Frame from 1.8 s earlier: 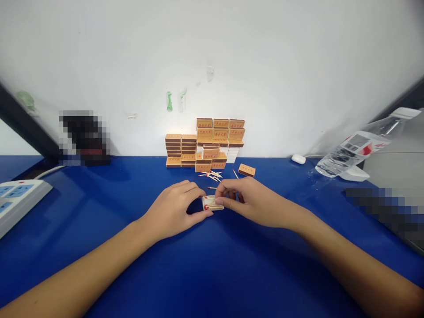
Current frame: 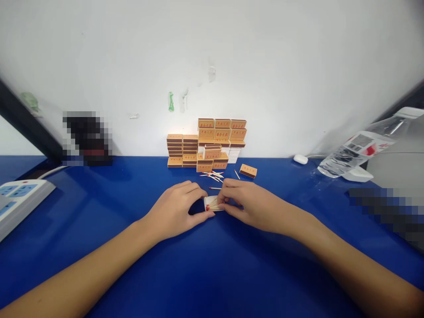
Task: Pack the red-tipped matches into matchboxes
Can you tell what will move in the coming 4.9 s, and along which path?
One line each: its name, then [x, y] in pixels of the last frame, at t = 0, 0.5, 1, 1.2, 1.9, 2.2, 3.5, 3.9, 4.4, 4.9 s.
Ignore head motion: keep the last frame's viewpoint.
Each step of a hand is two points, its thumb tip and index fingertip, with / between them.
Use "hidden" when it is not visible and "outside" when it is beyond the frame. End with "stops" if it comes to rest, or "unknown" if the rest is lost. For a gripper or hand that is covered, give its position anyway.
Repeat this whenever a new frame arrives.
right hand: [223, 204]/[221, 208] [222, 202]/[221, 207] [222, 188]/[223, 189] [222, 188]/[224, 191] [213, 178]/[218, 176] [222, 184]/[226, 187] [225, 199]/[225, 202] [224, 198]/[223, 204] [224, 186]/[225, 190] [228, 188]/[231, 192]

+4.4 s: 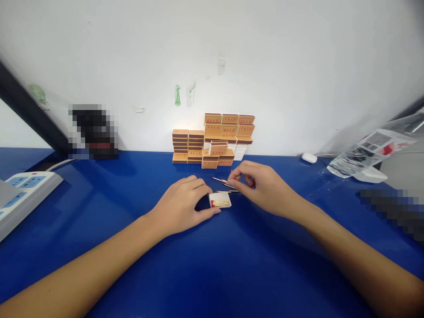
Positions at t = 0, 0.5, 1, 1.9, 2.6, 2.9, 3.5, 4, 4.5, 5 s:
white matchbox tray: [220, 201] [219, 202] [222, 210] [220, 203] [220, 203] [221, 205] [221, 203] [220, 203] [218, 200] [221, 203]
red-tipped match: [231, 175] [231, 175] [231, 175] [231, 175] [231, 175] [231, 175] [231, 175] [231, 175] [231, 175] [239, 166]
red-tipped match: hidden [226, 187] [226, 187] [226, 188] [221, 203] hidden hidden hidden hidden hidden
left hand: [220, 209]/[213, 197] [220, 211]/[211, 201] [222, 220]/[214, 208] [220, 212]/[211, 202] [221, 211]/[212, 203] [222, 213]/[214, 202] [220, 212]/[213, 202] [220, 212]/[213, 201] [218, 210]/[209, 200] [221, 212]/[212, 202]
right hand: [230, 183]/[230, 187] [234, 185]/[236, 189] [226, 195]/[230, 199] [231, 187]/[233, 193] [225, 194]/[226, 199] [234, 180]/[235, 182] [231, 180]/[233, 185] [221, 178]/[225, 185] [234, 173]/[234, 177] [242, 169]/[245, 174]

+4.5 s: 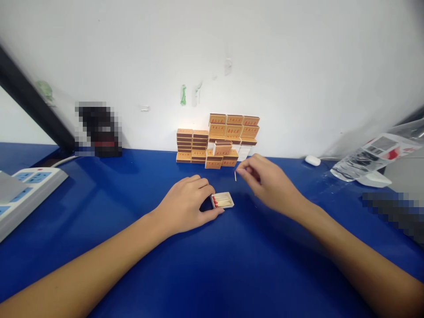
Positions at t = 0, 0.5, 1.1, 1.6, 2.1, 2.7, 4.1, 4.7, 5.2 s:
orange matchbox sleeve: [260, 169] [260, 169] [260, 169] [260, 169] [260, 169] [249, 175] [225, 187] [222, 200] [220, 178]
red-tipped match: [235, 176] [243, 167] [238, 171] hidden hidden hidden hidden hidden hidden
left hand: [223, 210]/[213, 200] [226, 212]/[216, 202] [224, 211]/[215, 201] [223, 211]/[216, 200] [225, 212]/[220, 200] [219, 202]/[214, 192] [223, 199]/[219, 176] [227, 223]/[218, 191] [212, 186]/[209, 174]
right hand: [239, 174]/[239, 178] [246, 170]/[249, 175] [242, 175]/[246, 181] [228, 197]/[230, 199] [234, 187]/[237, 192] [249, 184]/[251, 176] [228, 199]/[224, 179] [226, 205]/[218, 192] [229, 190]/[224, 174]

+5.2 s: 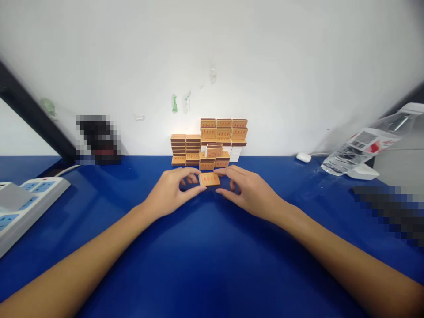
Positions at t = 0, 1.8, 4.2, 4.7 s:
orange matchbox sleeve: [209, 179] [215, 152] stops
right hand: [220, 190]/[215, 175] [172, 212]/[170, 191] unknown

